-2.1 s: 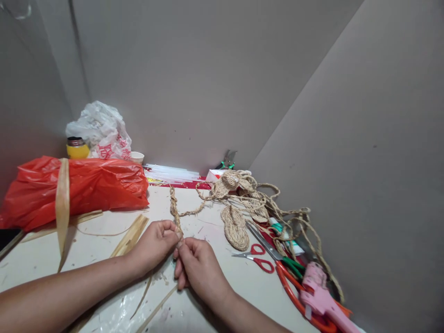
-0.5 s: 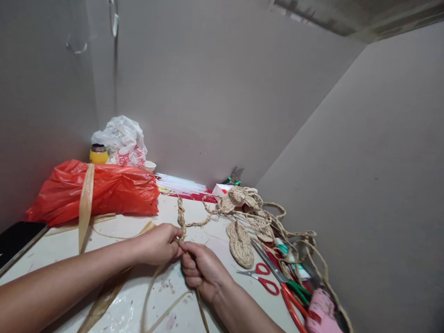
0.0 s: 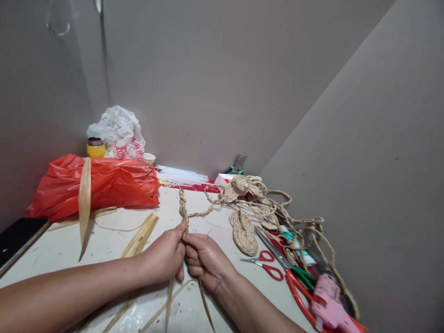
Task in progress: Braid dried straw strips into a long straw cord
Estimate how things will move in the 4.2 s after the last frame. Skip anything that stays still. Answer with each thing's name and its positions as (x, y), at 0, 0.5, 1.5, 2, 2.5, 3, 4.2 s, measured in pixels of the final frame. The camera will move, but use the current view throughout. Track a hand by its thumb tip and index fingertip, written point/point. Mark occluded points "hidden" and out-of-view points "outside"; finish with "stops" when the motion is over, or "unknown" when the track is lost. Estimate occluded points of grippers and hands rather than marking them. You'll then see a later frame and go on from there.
left hand: (187, 248)/(193, 234) (181, 238)/(182, 244) (180, 239)/(182, 248) (185, 239)/(182, 249) (190, 238)/(188, 250) (194, 236)/(188, 246) (190, 292)/(186, 293)
right hand: (182, 234)/(191, 246) (183, 239)/(187, 246) (182, 239)/(190, 254) (190, 245)/(191, 256) (182, 263)/(182, 275) (187, 229)/(187, 244) (183, 242)/(189, 259)

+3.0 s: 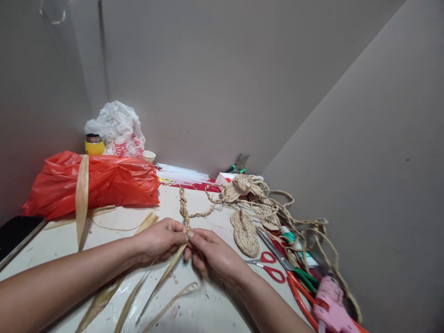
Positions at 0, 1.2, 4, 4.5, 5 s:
braided straw cord: (187, 222) (185, 227) hidden (178, 219) (178, 221)
dried straw strip: (82, 200) (82, 200) (154, 218) (191, 282) (194, 293)
left hand: (195, 238)/(188, 248) (190, 296)/(185, 296) unknown
right hand: (188, 230)/(188, 245) (183, 243)/(189, 261) (130, 197)/(136, 201) (187, 287)/(201, 296) (185, 274)/(196, 275)

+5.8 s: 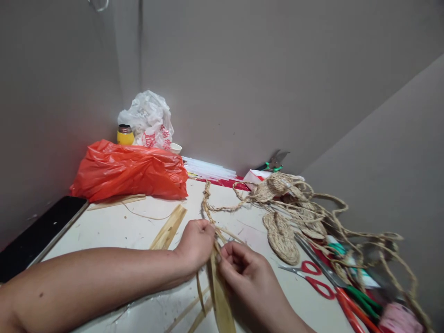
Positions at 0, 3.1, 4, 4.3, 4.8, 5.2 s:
braided straw cord: (207, 212) (212, 216) (216, 214) (217, 211) (216, 214) (218, 214)
dried straw strip: (220, 291) (225, 285) (237, 278) (236, 266) (236, 279) (233, 288)
left hand: (214, 226)/(214, 238) (222, 226)/(215, 239) (229, 230)/(221, 246) (226, 233)/(220, 251) (226, 233)/(223, 235) (227, 232)/(223, 237)
right hand: (218, 260)/(223, 269) (262, 236)/(260, 244) (233, 236)/(234, 242) (228, 233)/(228, 240) (231, 234)/(231, 245) (231, 234)/(234, 245)

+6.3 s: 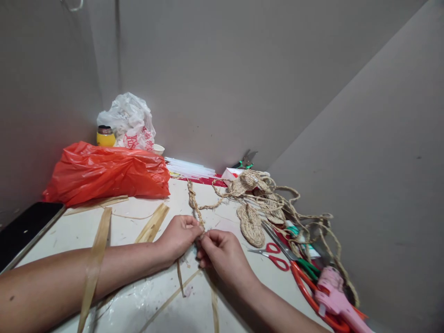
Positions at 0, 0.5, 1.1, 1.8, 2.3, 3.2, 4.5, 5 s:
braided straw cord: (198, 214) (198, 210) (197, 209) (198, 211) (199, 212) (198, 214) (194, 217) (195, 224)
dried straw strip: (214, 298) (214, 292) (228, 277) (220, 288) (223, 291) (234, 286) hidden hidden
left hand: (206, 229)/(202, 233) (204, 226)/(200, 226) (202, 227)/(199, 222) (202, 232)/(203, 234) (201, 235)/(204, 234) (200, 234)/(203, 246) (199, 241)/(197, 243) unknown
right hand: (199, 236)/(202, 251) (223, 209)/(219, 214) (200, 224)/(206, 239) (201, 229)/(201, 239) (200, 232)/(204, 241) (199, 236)/(203, 250) unknown

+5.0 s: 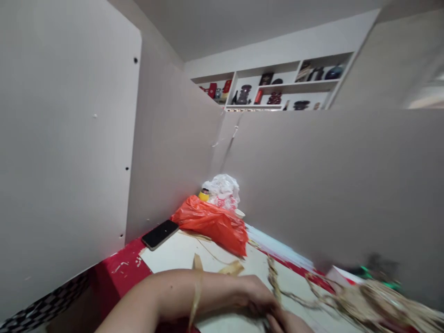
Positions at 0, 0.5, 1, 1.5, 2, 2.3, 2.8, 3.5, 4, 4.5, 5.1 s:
right hand: (267, 308)/(260, 312) (268, 306)/(270, 328) (276, 290)/(270, 301) (277, 295)/(285, 321) (282, 300)/(285, 313) (281, 304)/(290, 317) (285, 305)/(287, 314) (276, 312)/(277, 327) (280, 314)/(274, 325) (292, 305)/outside (280, 306)/(287, 323)

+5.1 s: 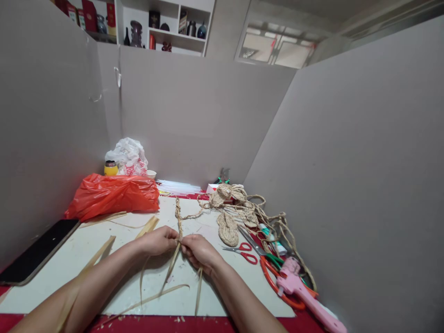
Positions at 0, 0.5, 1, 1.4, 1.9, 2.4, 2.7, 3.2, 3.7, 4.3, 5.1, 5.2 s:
left hand: (181, 246)/(179, 251) (185, 253)/(186, 253) (181, 236)/(178, 247) (180, 239)/(180, 252) (180, 243)/(177, 248) (182, 244)/(176, 245) (183, 239)/(175, 242) (178, 251)/(178, 254) (172, 248)/(171, 256) (180, 146)/(186, 146) (147, 212)/(148, 213) (136, 222)/(136, 221)
right hand: (180, 240)/(184, 249) (178, 242)/(186, 247) (180, 241)/(181, 247) (180, 244)/(181, 252) (186, 243)/(190, 253) (181, 260)/(185, 273) (184, 233)/(183, 242) (180, 242)/(187, 254) (180, 242)/(186, 253) (179, 241)/(184, 252) (179, 240)/(178, 251) (178, 240)/(178, 251)

